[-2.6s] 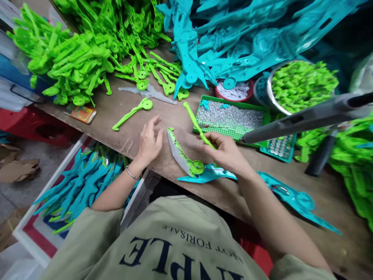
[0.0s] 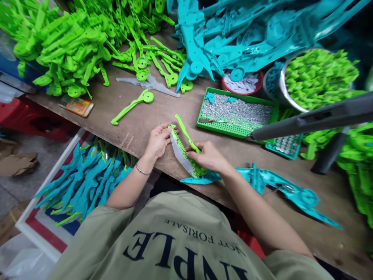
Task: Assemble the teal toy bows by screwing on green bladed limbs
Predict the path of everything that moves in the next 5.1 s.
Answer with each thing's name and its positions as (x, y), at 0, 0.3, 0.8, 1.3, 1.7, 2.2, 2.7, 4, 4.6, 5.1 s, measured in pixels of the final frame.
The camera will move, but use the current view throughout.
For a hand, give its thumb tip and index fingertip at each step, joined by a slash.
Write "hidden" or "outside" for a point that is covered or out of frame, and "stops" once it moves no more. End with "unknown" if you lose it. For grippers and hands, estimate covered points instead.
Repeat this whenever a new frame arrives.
green limb cover half: (189, 138) (188, 138) (187, 138) (201, 139) (192, 138) (179, 145) (181, 148) (185, 149) (188, 148) (202, 145)
green limb with grey blade: (182, 155) (182, 155) (181, 154) (183, 155) (181, 154) (177, 154) (177, 154) (181, 154) (184, 154) (198, 151)
teal toy bow body: (255, 178) (255, 178) (255, 178) (255, 178) (255, 178) (255, 178) (255, 178) (255, 178) (262, 178) (291, 180)
left hand: (174, 128)/(171, 125) (173, 129)/(172, 125) (173, 128)/(171, 125) (170, 126)/(172, 125) (171, 127)/(172, 125) (169, 125)/(171, 126) (175, 129)/(172, 125) (207, 173)/(196, 162) (212, 182)/(202, 168) (212, 190)/(221, 172)
right hand: (188, 154)/(184, 154) (186, 157)/(185, 157) (186, 157)/(186, 155) (201, 153)/(199, 144) (193, 153)/(189, 145) (186, 160)/(185, 147) (184, 153)/(183, 153) (186, 149)/(184, 156) (194, 148)/(192, 150) (201, 136)/(217, 153)

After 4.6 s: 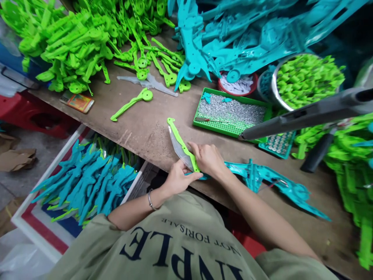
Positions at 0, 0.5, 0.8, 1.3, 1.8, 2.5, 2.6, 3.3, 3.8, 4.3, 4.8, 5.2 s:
green limb cover half: (184, 145) (197, 142) (192, 142) (186, 143) (187, 145) (190, 145) (190, 145) (190, 145) (186, 144) (189, 146) (186, 144) (186, 144)
green limb with grey blade: (180, 151) (192, 147) (187, 147) (182, 148) (183, 148) (186, 147) (186, 147) (186, 147) (182, 147) stops
teal toy bow body: (252, 174) (277, 174) (265, 172) (251, 170) (244, 164) (254, 160) (254, 160) (254, 160) (250, 164) (207, 168) (251, 183) (244, 164)
grey electric screwdriver: (303, 117) (303, 117) (303, 117) (303, 117) (303, 117) (314, 114) (316, 113) (290, 95) (290, 94) (272, 161) (232, 161) (298, 106)
left hand: (205, 177)/(197, 164) (203, 182)/(212, 166) (206, 193)/(219, 170) (189, 157)/(188, 155) (189, 162)/(183, 156) (233, 120)/(237, 118) (232, 115)/(238, 112) (192, 122)/(198, 121) (201, 181)/(196, 157) (205, 177)/(202, 157) stops
right hand: (190, 145)/(188, 148) (196, 133)/(211, 150) unknown

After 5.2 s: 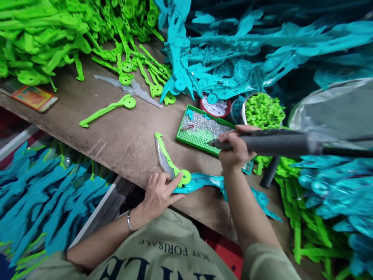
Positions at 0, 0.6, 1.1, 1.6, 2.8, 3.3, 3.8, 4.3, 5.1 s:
green limb with grey blade: (165, 164) (165, 162) (165, 163) (165, 162) (160, 154) (159, 155) (164, 161) stops
teal toy bow body: (222, 185) (222, 184) (226, 186) (223, 185) (223, 189) (221, 188) (229, 187) (216, 183) (211, 181)
grey electric screwdriver: (268, 143) (251, 130) (223, 156) (217, 154) (226, 160) (221, 158) (238, 142) (253, 128) (245, 118)
left hand: (184, 193)/(183, 174) (181, 186)/(189, 179) (183, 187)/(189, 181) (184, 187)/(189, 181) (170, 162)/(169, 164) (178, 176)/(173, 167) (183, 190)/(182, 180) (185, 191)/(183, 175) (185, 190)/(189, 173)
right hand: (230, 137)/(239, 133) (222, 127)/(228, 123) (181, 156)/(186, 147) (176, 155)/(181, 146) (180, 160)/(186, 150) (178, 158)/(183, 148) unknown

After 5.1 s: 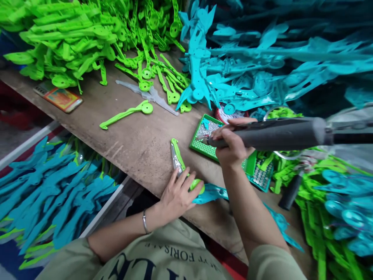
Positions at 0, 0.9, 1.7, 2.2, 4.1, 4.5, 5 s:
green limb cover half: (182, 163) (181, 164) (181, 156) (168, 152) (181, 161) (177, 159) (171, 150)
green limb with grey blade: (177, 166) (177, 166) (177, 160) (164, 153) (177, 165) (173, 162) (166, 154)
teal toy bow body: (225, 194) (243, 196) (244, 190) (234, 195) (223, 193) (219, 191) (206, 187)
grey electric screwdriver: (273, 135) (198, 123) (257, 138) (278, 138) stops
green limb half with round hub: hidden hidden hidden hidden hidden (354, 278) (274, 225)
left hand: (196, 201)/(202, 183) (197, 202)/(201, 183) (202, 192)/(208, 176) (180, 181)/(190, 170) (203, 193)/(221, 187) (215, 203)/(231, 184) (200, 198)/(217, 180)
right hand: (221, 130)/(220, 128) (172, 128)/(177, 126) (217, 144)/(231, 130) (277, 213)/(271, 206) unknown

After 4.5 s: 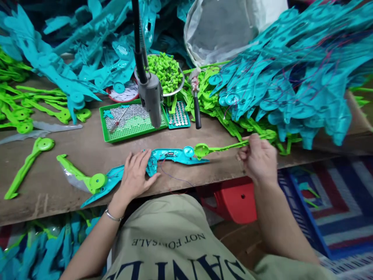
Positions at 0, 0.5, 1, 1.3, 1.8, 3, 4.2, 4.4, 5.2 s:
green limb cover half: (79, 174) (64, 175) (65, 174) (66, 175) (60, 173) (50, 175) (44, 174) stops
green limb with grey blade: (76, 180) (60, 181) (61, 181) (62, 182) (55, 179) (45, 180) (39, 181) stops
teal toy bow body: (151, 162) (140, 168) (140, 168) (140, 168) (135, 170) (125, 173) (114, 178) stops
green limb half with round hub: (233, 145) (198, 151) (194, 151) (192, 150) (187, 156) (173, 160) (171, 167) stops
thin red and blue wire: (171, 177) (171, 177) (171, 177) (171, 177) (171, 177) (182, 168) (146, 154) (147, 154) (147, 157)
left hand: (158, 171)/(153, 150) (144, 178)/(141, 156) (144, 179)/(141, 157) (144, 179)/(142, 157) (139, 181)/(136, 158) (127, 186)/(125, 163) (177, 192)/(171, 171) (182, 193)/(176, 172) (182, 193)/(179, 169)
right hand: (252, 131)/(244, 141) (203, 133)/(209, 143) (198, 136)/(207, 147) (182, 165)/(183, 161) (179, 174)/(174, 171) (196, 180)/(200, 169) (169, 164)/(172, 161) (169, 164)/(171, 161) (169, 164)/(170, 163)

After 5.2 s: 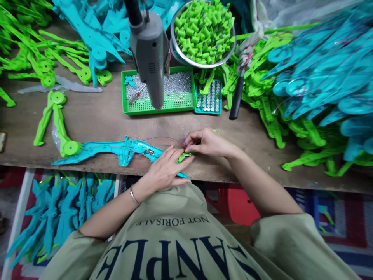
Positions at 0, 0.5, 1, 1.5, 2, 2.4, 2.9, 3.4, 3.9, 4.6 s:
green limb half with round hub: (187, 156) (185, 154) (193, 151) (189, 152) (192, 151) (195, 148) (196, 146) (202, 142) stops
thin red and blue wire: (164, 138) (161, 136) (167, 142) (139, 175) (187, 152) (200, 145) (201, 143) (197, 144) stops
left hand: (191, 182)/(194, 158) (192, 182)/(191, 155) (189, 180)/(192, 157) (181, 206)/(195, 196) (181, 181)/(181, 185) (188, 158)/(193, 153) (184, 160)/(191, 152) (185, 160)/(186, 159) stops
right hand: (185, 150)/(186, 149) (184, 147)/(184, 147) (192, 152)/(186, 144) (198, 156)/(187, 156) (189, 154)/(186, 138) (201, 146)/(198, 137) (203, 148)/(199, 141) (207, 141)/(203, 135) (210, 142)/(207, 144) (209, 140)/(206, 136)

